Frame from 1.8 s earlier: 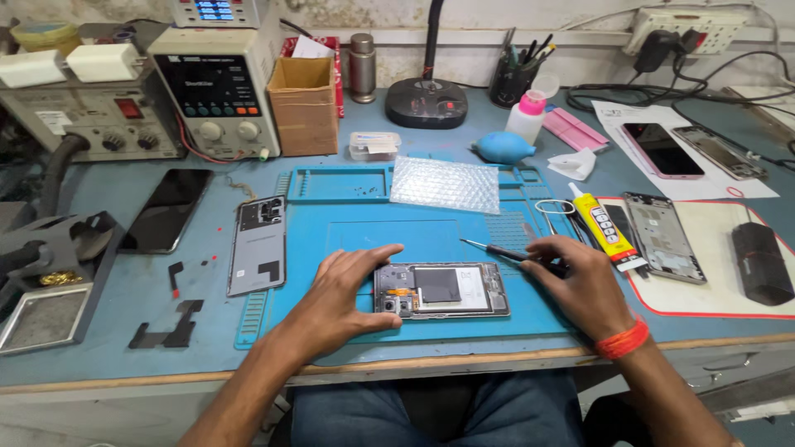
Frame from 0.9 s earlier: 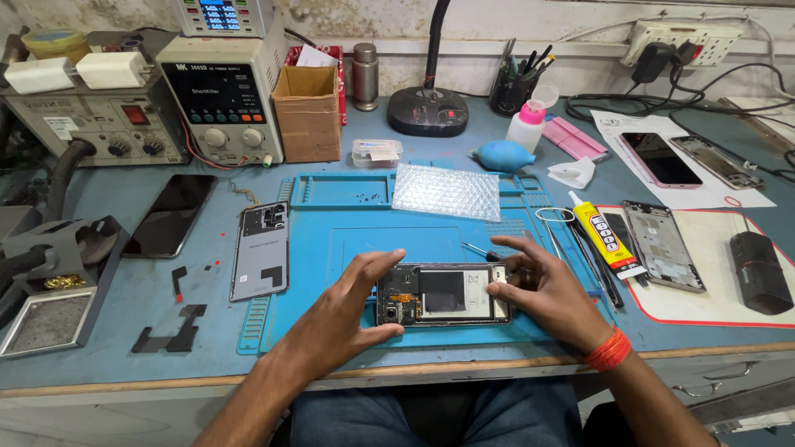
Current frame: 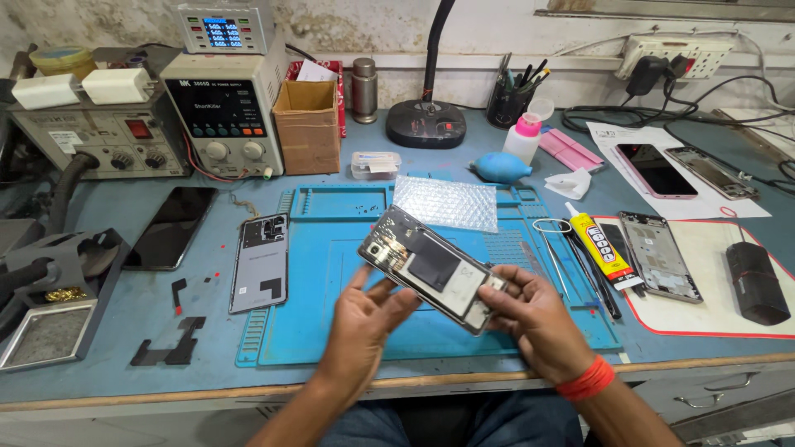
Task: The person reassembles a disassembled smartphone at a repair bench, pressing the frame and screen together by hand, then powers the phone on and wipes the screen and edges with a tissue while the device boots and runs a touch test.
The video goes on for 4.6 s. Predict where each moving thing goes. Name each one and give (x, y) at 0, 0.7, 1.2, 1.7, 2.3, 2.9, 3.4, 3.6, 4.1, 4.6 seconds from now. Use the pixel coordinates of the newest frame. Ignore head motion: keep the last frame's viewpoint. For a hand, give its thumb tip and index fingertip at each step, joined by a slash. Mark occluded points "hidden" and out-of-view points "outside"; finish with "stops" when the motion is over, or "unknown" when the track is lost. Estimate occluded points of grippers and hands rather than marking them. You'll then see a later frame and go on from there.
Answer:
black smartphone without back cover: (432, 269) (435, 265) (429, 269) (427, 257) (457, 264) (458, 277) (453, 277) (449, 280) (451, 282) (429, 283)
clear screen film with red tab: hidden hidden hidden hidden (457, 264) (458, 277) (453, 277) (449, 280) (451, 282) (429, 283)
left hand: (414, 294)/(399, 249) (432, 274)/(434, 260) (430, 273)/(430, 260) (446, 277)/(437, 255) (458, 305)/(448, 242) (437, 278)/(442, 250) (433, 278)/(433, 250) (429, 277)/(431, 250) (438, 276)/(455, 274) (421, 270)/(448, 261)
right hand: (489, 289)/(487, 273) (468, 277)/(447, 284) (462, 266)/(461, 243) (426, 313)/(435, 251) (488, 262)/(451, 247) (494, 264)/(441, 268) (496, 268)/(442, 263) (466, 281)/(438, 273) (470, 276)/(441, 277) (451, 289)/(430, 289)

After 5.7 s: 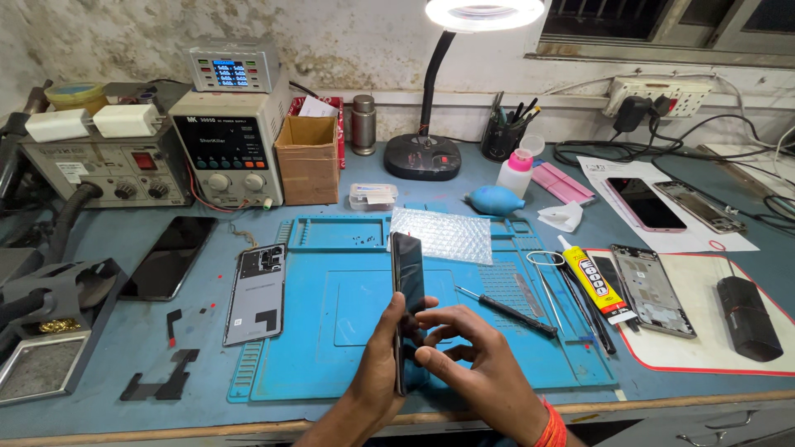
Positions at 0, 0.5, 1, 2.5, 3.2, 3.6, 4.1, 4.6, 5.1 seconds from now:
black smartphone without back cover: (407, 308) (422, 314) (421, 314) (381, 287) (404, 299) (415, 310) (426, 322) (424, 325) (431, 331)
clear screen film with red tab: (410, 308) hidden hidden (432, 231) (443, 230) stops
left hand: (392, 302)/(429, 308) (430, 314)/(435, 287) (429, 315)/(434, 287) (353, 269)/(396, 268) (367, 278)/(426, 279) (377, 286)/(445, 291) (386, 295)/(458, 304) (386, 292)/(458, 304) (397, 297)/(467, 313)
right hand: (416, 356)/(414, 322) (422, 353)/(428, 328) (436, 337)/(432, 341) (463, 244)/(463, 235) (467, 276)/(455, 270) (478, 274)/(462, 256) (482, 280)/(470, 259) (477, 289)/(472, 251) (502, 266)/(486, 262)

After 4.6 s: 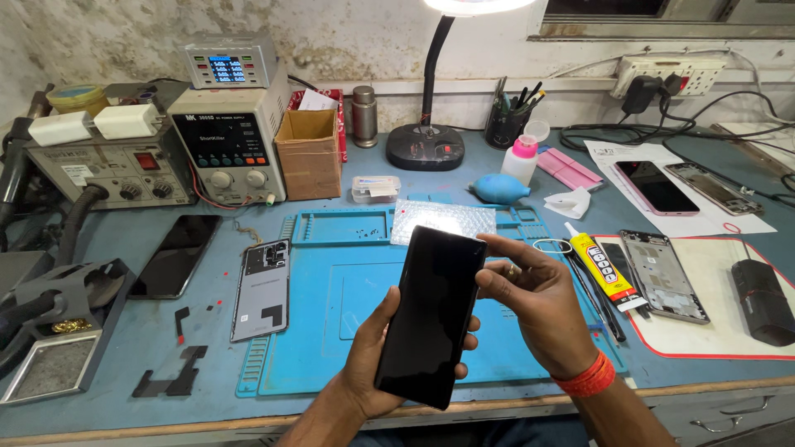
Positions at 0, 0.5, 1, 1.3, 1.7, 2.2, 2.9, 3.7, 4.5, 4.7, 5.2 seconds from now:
black smartphone without back cover: (431, 317) (437, 322) (439, 323) (431, 315) (429, 314) (436, 318) (428, 314) (459, 312) (466, 293) (460, 293) (458, 290)
left hand: (392, 285)/(465, 295) (402, 289)/(474, 303) (403, 286)/(474, 300) (394, 280)/(464, 293) (394, 280)/(464, 293) (399, 283)/(470, 294) (391, 281)/(462, 291) (449, 304)/(482, 320) (463, 310)/(477, 317) (457, 313)/(474, 304) (455, 308)/(471, 301)
right hand: (483, 279)/(477, 241) (508, 256)/(492, 252) (506, 255)/(492, 249) (481, 280)/(474, 238) (477, 284)/(475, 239) (494, 260)/(485, 239) (478, 294)/(476, 243) (486, 270)/(486, 235) (464, 297)/(473, 247) (470, 250)/(464, 238) (469, 250)/(466, 238)

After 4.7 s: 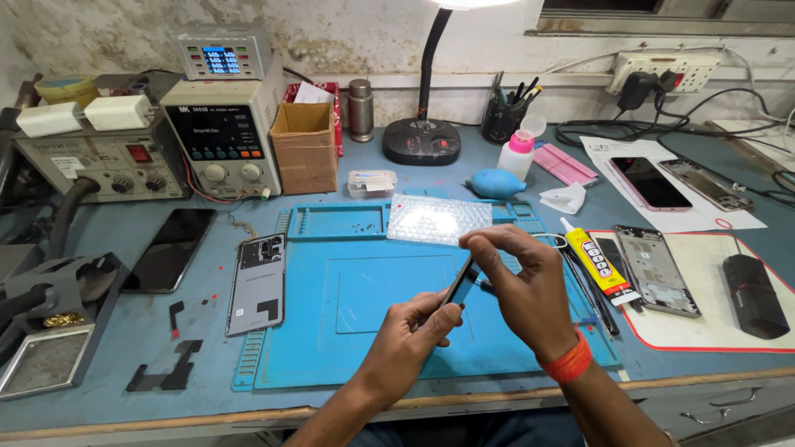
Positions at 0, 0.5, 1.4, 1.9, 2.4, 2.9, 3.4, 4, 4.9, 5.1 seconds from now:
black smartphone without back cover: (456, 288) (454, 285) (453, 281) (432, 297) (425, 298) (415, 291) (415, 291) (410, 290) (421, 297) (422, 289)
left hand: (453, 308)/(470, 298) (451, 303)/(467, 295) (447, 298)/(464, 296) (419, 277)/(450, 294) (411, 279)/(438, 297) (403, 272)/(432, 287) (405, 275)/(429, 282) (394, 270)/(429, 272) (412, 271)/(435, 282) (410, 273)/(438, 269)
right hand: (466, 244)/(460, 232) (465, 245)/(462, 233) (452, 258)/(456, 231) (428, 273)/(446, 215) (407, 324)/(465, 217) (404, 311)/(463, 214) (406, 288)/(465, 195) (404, 289)/(463, 195) (417, 262)/(481, 167) (401, 372)/(441, 231)

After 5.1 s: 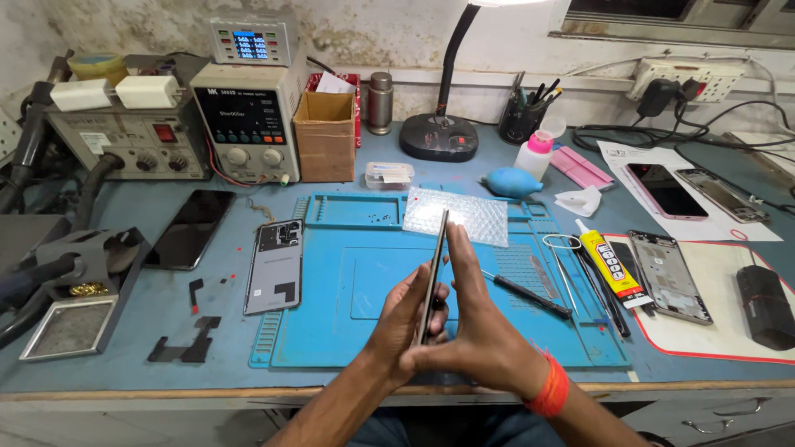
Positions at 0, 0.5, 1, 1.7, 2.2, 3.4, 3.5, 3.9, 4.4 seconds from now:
black smartphone without back cover: (432, 283) (431, 289) (431, 288) (444, 292) (442, 291) (439, 287) (435, 285) (441, 296) (406, 277)
left hand: (421, 267)/(448, 265) (423, 261)/(444, 285) (423, 264)/(442, 287) (435, 273)/(462, 266) (432, 269)/(458, 260) (430, 265)/(452, 250) (424, 267)/(445, 256) (433, 275)/(448, 251) (376, 255)/(412, 242)
right hand: (408, 363)/(455, 226) (424, 264)/(493, 170) (427, 275)/(493, 184) (448, 235)/(517, 158) (435, 297)/(493, 187) (427, 340)/(469, 230) (426, 357)/(468, 240) (435, 324)/(488, 217) (414, 387)/(456, 262)

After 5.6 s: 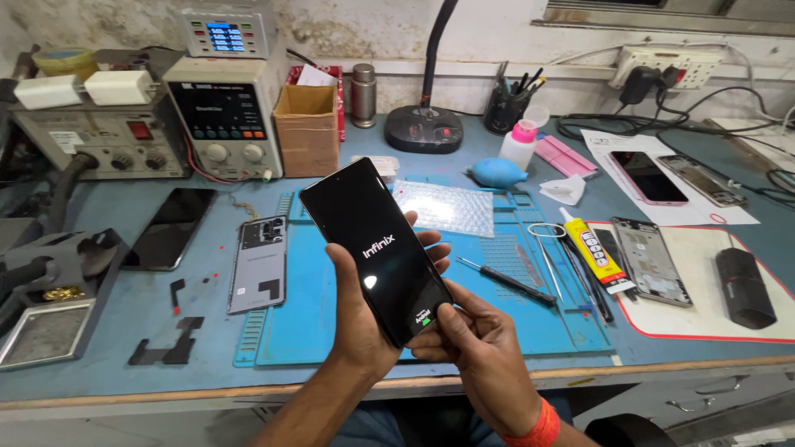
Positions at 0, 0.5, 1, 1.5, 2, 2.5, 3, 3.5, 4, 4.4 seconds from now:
black smartphone without back cover: (376, 252) (367, 261) (370, 263) (367, 263) (367, 262) (373, 265) (379, 268) (426, 290) (432, 294) (456, 305)
left hand: (324, 251)/(411, 219) (300, 261)/(396, 223) (304, 262)/(398, 226) (302, 262)/(396, 223) (302, 262)/(397, 223) (310, 256)/(405, 222) (326, 253)/(407, 231) (413, 256)/(446, 260) (432, 263)/(441, 271) (453, 272)/(465, 287)
right hand: (445, 307)/(426, 278) (423, 327)/(425, 284) (433, 315)/(428, 283) (440, 310)/(430, 284) (443, 303)/(424, 285) (433, 313)/(445, 272) (404, 356)/(439, 255) (422, 332)/(469, 231) (419, 357)/(478, 221) (461, 284)/(525, 197)

